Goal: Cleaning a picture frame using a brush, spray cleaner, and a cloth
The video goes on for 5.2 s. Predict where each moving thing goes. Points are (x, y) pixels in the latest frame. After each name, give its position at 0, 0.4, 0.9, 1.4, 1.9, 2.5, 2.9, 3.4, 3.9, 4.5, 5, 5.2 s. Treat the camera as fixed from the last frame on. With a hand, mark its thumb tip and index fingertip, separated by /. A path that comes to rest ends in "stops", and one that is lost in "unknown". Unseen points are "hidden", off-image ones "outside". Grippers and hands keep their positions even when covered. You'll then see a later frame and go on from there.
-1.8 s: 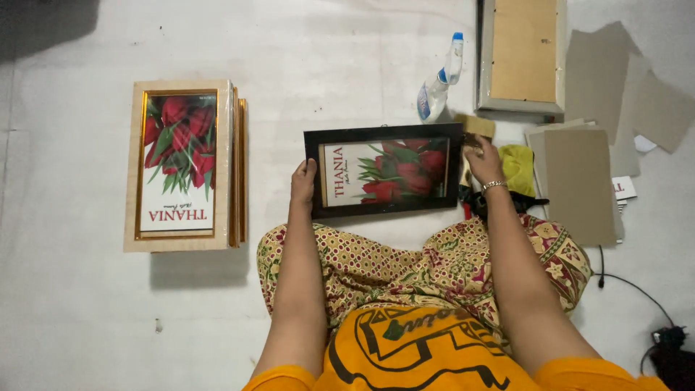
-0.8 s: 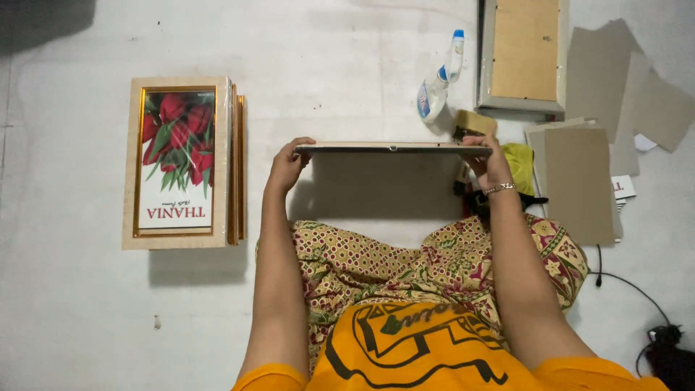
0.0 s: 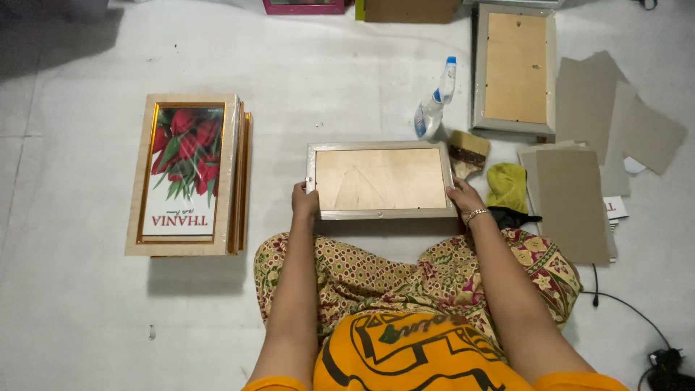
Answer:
wide wooden paintbrush: (466, 155) (466, 155) (466, 155) (463, 159) (479, 161) (461, 163) (451, 148) (430, 196) (318, 184) (320, 142) (399, 163) (447, 162)
left hand: (316, 192)/(307, 184) (316, 192)/(307, 182) (319, 197)/(307, 181) (324, 200)/(307, 182) (332, 199)/(302, 186) (328, 192)/(288, 183) (329, 193)/(287, 184) (320, 188)/(289, 183) (266, 187)/(273, 193) (268, 182)/(275, 186) stops
right hand: (445, 186)/(452, 175) (445, 195)/(447, 181) (463, 187)/(464, 184) (450, 198)/(466, 192) (498, 178)/(509, 170) (457, 171)/(457, 160) (449, 148)/(453, 136) (424, 211)/(418, 202) (315, 187)/(313, 178) (320, 150)/(315, 138) (404, 170)/(401, 160) (447, 168)/(446, 156)

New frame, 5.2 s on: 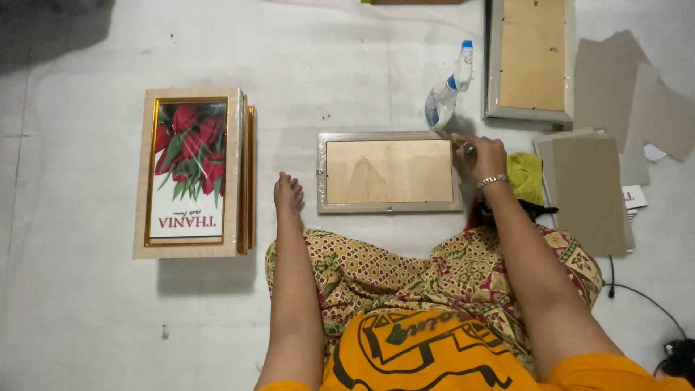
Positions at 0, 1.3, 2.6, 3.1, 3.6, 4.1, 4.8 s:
wide wooden paintbrush: (462, 144) (391, 138) (369, 113) (345, 150) (348, 141) (488, 145) (381, 165)
right hand: (459, 153)/(458, 140) (388, 149)/(386, 135) (356, 120)/(370, 116) (337, 157)/(333, 144) (338, 139)/(343, 135) (486, 135)/(488, 129) (379, 168)/(382, 158)

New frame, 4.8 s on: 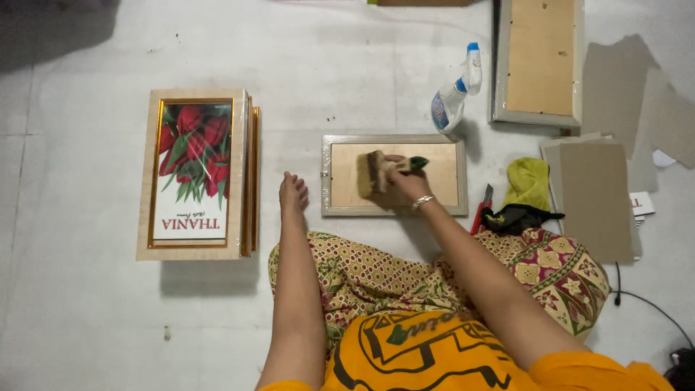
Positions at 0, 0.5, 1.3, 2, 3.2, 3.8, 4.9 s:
wide wooden paintbrush: (383, 171) (429, 170) (478, 182) (345, 185) (380, 155) (509, 132) (486, 147)
left hand: (285, 171)/(295, 176) (287, 172)/(296, 177) (287, 172)/(296, 177) (287, 173)/(296, 178) (289, 170)/(297, 176) (295, 175)/(300, 180) (298, 177)/(301, 181)
right hand: (381, 173)/(384, 164) (424, 173)/(423, 159) (481, 189)/(482, 179) (344, 188)/(343, 176) (382, 155)/(387, 150) (492, 146)/(503, 139) (485, 177)/(470, 160)

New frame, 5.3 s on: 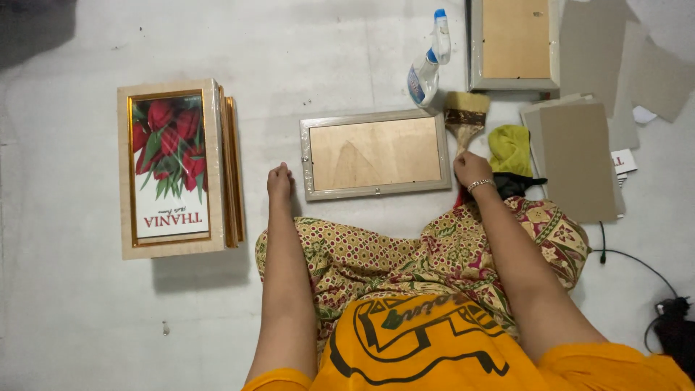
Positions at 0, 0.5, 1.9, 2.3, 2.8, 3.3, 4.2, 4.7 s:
red utility knife: (459, 199) (459, 199) (449, 179) (443, 168) (435, 144) (435, 155) (426, 164) (422, 171)
left hand: (285, 163)/(286, 168) (291, 165)/(287, 168) (291, 166)/(286, 168) (293, 166)/(284, 163) (356, 176)/(349, 165) (349, 176)/(344, 166) (361, 187)/(353, 175) (378, 187)/(383, 179)
right hand: (456, 162)/(457, 162) (451, 191)/(475, 171) (451, 153)/(445, 154) (451, 147)/(449, 149) (458, 129)/(443, 146) (446, 144)/(438, 155) (439, 165)/(438, 160) (433, 172)/(433, 166)

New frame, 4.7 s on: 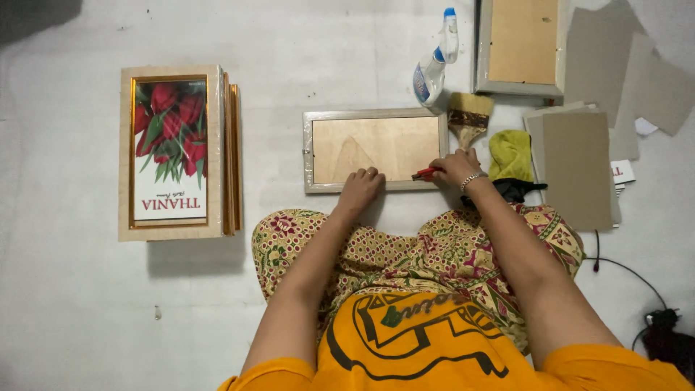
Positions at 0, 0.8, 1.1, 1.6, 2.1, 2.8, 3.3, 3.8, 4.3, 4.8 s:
red utility knife: (428, 173) (418, 181) (413, 165) (362, 171) (354, 177) (349, 183) (339, 163) (324, 176) (335, 164) (429, 159)
left hand: (377, 185)/(383, 177) (389, 183)/(392, 178) (346, 197)/(344, 175) (350, 206)/(344, 184) (338, 192)/(335, 187) (330, 179)/(329, 171) (311, 166)/(308, 150) (312, 163)/(312, 152) (318, 164)/(312, 152) (325, 169)/(299, 150)
right hand: (433, 173)/(433, 167) (430, 182)/(425, 178) (420, 172)/(419, 164) (368, 176)/(363, 167) (362, 179)/(354, 171) (359, 187)/(353, 179) (334, 166)/(333, 157) (310, 170)/(316, 168) (318, 157)/(332, 164) (415, 158)/(425, 146)

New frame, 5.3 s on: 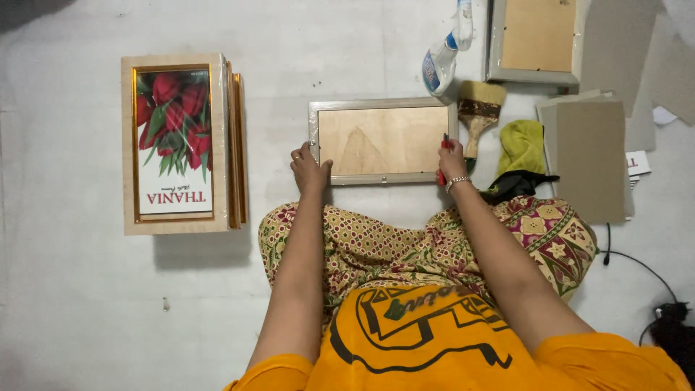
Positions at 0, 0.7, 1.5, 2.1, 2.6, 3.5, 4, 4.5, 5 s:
red utility knife: (444, 159) (451, 160) (439, 165) (442, 163) (444, 170) (469, 153) (458, 155) (453, 162) (455, 162)
left hand: (331, 164)/(308, 145) (330, 166)/(307, 145) (330, 167)/(308, 146) (330, 167)/(307, 147) (330, 167)/(308, 146) (331, 163)/(308, 142) (387, 173)/(373, 145) stops
right hand: (441, 150)/(450, 142) (450, 146)/(453, 141) (436, 150)/(444, 140) (431, 153)/(442, 136) (443, 152)/(450, 143) (471, 155)/(469, 139) (450, 167)/(461, 156) (449, 174)/(456, 164) (452, 167)/(457, 162)

